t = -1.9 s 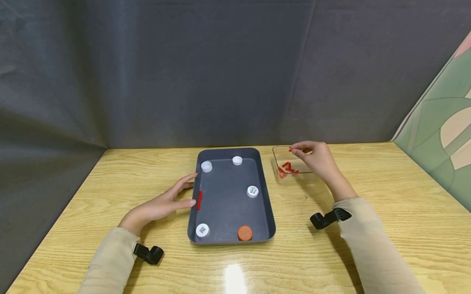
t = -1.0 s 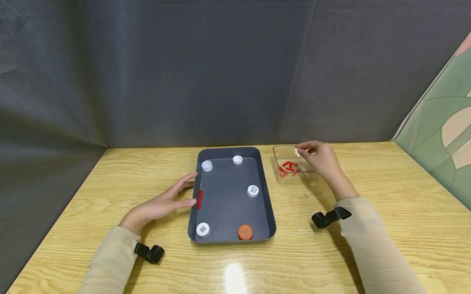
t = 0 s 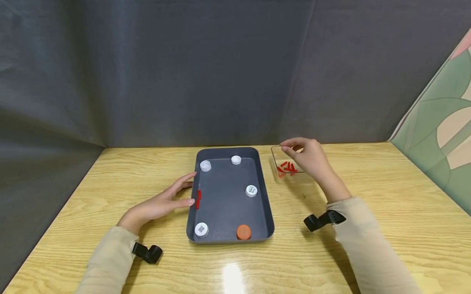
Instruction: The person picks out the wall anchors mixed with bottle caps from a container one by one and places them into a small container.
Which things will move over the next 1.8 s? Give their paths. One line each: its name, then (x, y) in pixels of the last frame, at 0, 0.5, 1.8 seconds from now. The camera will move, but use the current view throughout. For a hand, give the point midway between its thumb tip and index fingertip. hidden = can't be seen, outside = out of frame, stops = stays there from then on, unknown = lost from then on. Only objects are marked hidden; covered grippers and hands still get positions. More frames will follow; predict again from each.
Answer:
right hand: (287, 147) (275, 149) (226, 157)

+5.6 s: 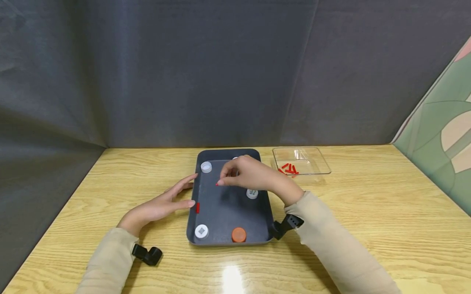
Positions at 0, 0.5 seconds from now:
red wall anchor: (217, 185) (231, 180)
right hand: (225, 186) (238, 180)

